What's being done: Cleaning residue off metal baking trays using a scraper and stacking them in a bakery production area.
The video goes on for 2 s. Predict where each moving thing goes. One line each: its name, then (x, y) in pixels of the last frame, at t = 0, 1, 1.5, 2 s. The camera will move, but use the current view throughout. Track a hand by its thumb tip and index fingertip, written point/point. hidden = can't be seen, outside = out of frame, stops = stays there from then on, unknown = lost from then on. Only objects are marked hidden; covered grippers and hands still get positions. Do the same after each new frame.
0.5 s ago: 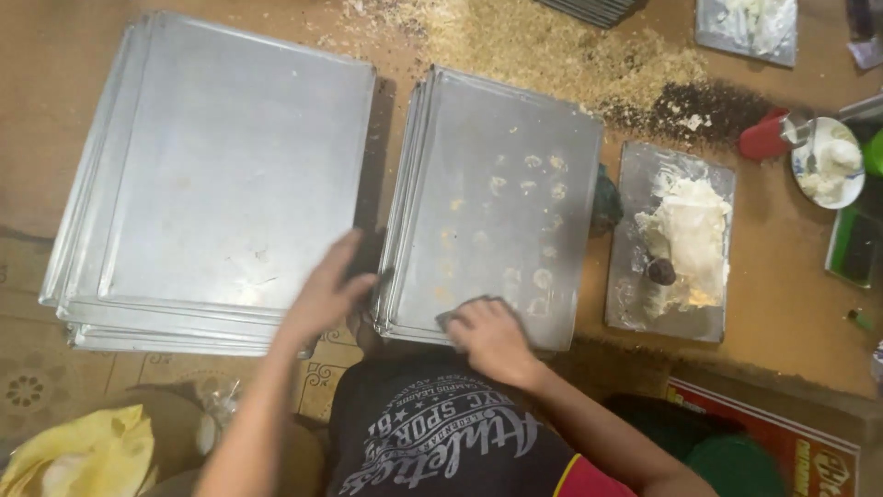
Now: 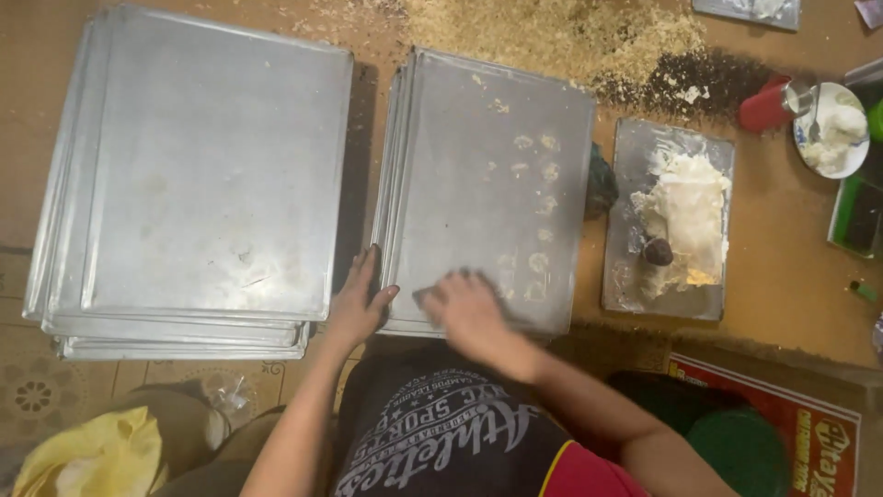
small dark scraper: (439, 294) (483, 294) (520, 141) (591, 147)
left hand: (398, 285)/(375, 247) (398, 285)/(390, 246) (399, 287)/(391, 249) (414, 270)/(394, 250)
right hand: (442, 260)/(438, 258) (466, 296)/(465, 292) (517, 153)/(514, 153) (589, 174)/(584, 148)

